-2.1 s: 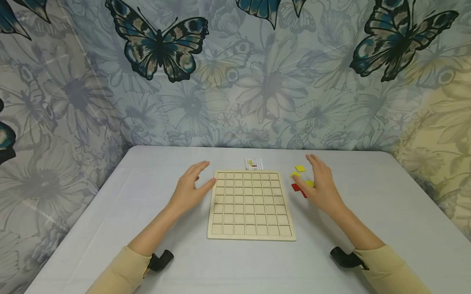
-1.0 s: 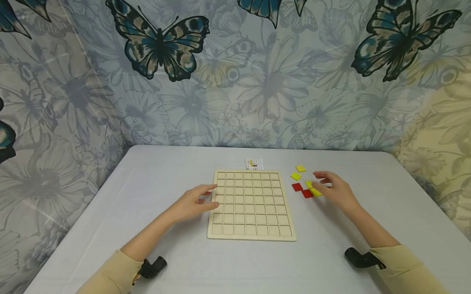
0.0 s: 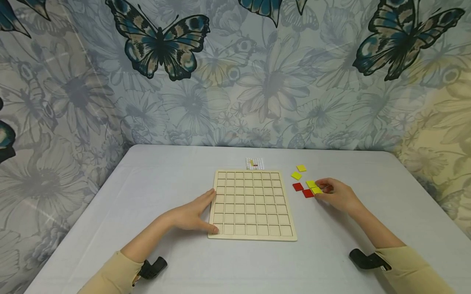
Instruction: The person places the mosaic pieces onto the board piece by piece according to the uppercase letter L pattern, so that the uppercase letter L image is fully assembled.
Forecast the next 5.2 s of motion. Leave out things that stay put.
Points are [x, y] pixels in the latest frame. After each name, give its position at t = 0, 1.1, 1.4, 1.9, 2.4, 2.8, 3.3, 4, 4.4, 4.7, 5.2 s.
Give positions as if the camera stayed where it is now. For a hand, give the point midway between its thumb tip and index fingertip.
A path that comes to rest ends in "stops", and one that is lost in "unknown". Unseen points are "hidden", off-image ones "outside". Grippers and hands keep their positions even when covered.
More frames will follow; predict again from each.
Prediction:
yellow square tile: [316, 190] [316, 191] [316, 190] [313, 189] [298, 186] [280, 184] [259, 181] [245, 181] [242, 181] stops
right hand: [323, 190] [324, 191] [324, 191] [321, 188] [306, 186] [289, 185] [267, 182] [252, 182] [249, 182] stops

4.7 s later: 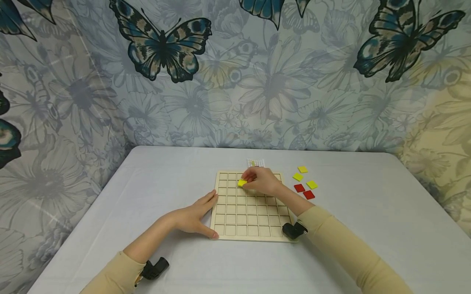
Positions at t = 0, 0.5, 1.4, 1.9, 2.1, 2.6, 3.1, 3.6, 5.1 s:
right hand: [249, 184] [249, 184] [248, 183] [248, 182] [250, 181] [262, 174] [285, 168] [302, 169] [306, 177]

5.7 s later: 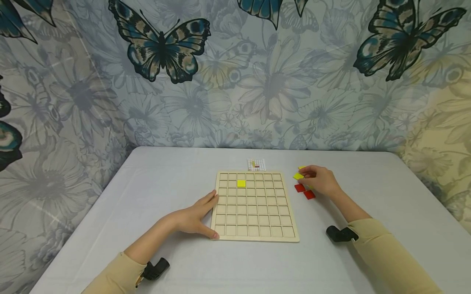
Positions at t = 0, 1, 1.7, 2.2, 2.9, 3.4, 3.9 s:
yellow square tile: [298, 176] [290, 176] [272, 181] [256, 186] [245, 191] stops
right hand: [306, 177] [298, 176] [279, 181] [263, 187] [251, 192] stops

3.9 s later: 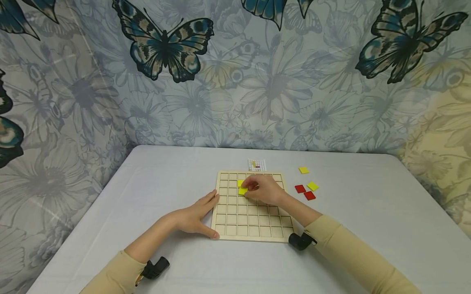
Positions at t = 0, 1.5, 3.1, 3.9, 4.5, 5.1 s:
right hand: [249, 193] [249, 192] [296, 178] [318, 181] [319, 186] [320, 186]

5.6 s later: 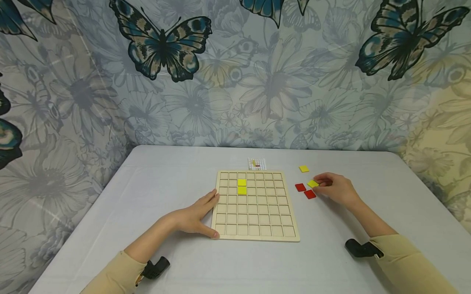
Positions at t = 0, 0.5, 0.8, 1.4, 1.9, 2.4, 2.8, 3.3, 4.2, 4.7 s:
yellow square tile: [313, 184] [311, 183] [306, 183] [284, 187] [271, 192] [258, 197] [251, 199] [245, 200] stops
right hand: [321, 185] [319, 183] [313, 183] [293, 188] [279, 193] [266, 198] [259, 201] [253, 203] [250, 202] [250, 201]

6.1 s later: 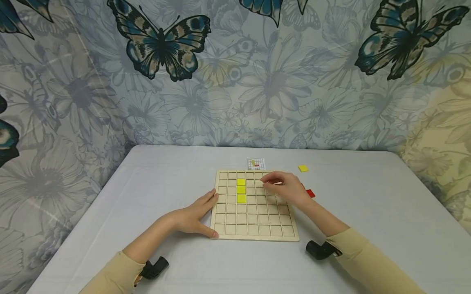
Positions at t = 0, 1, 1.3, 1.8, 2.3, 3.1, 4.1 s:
yellow square tile: [303, 168] [303, 168] [303, 168] [303, 167] [303, 167] [303, 168] [283, 174]
right hand: [269, 184] [304, 167] [311, 166] [313, 168] [312, 169] [312, 169] [291, 176]

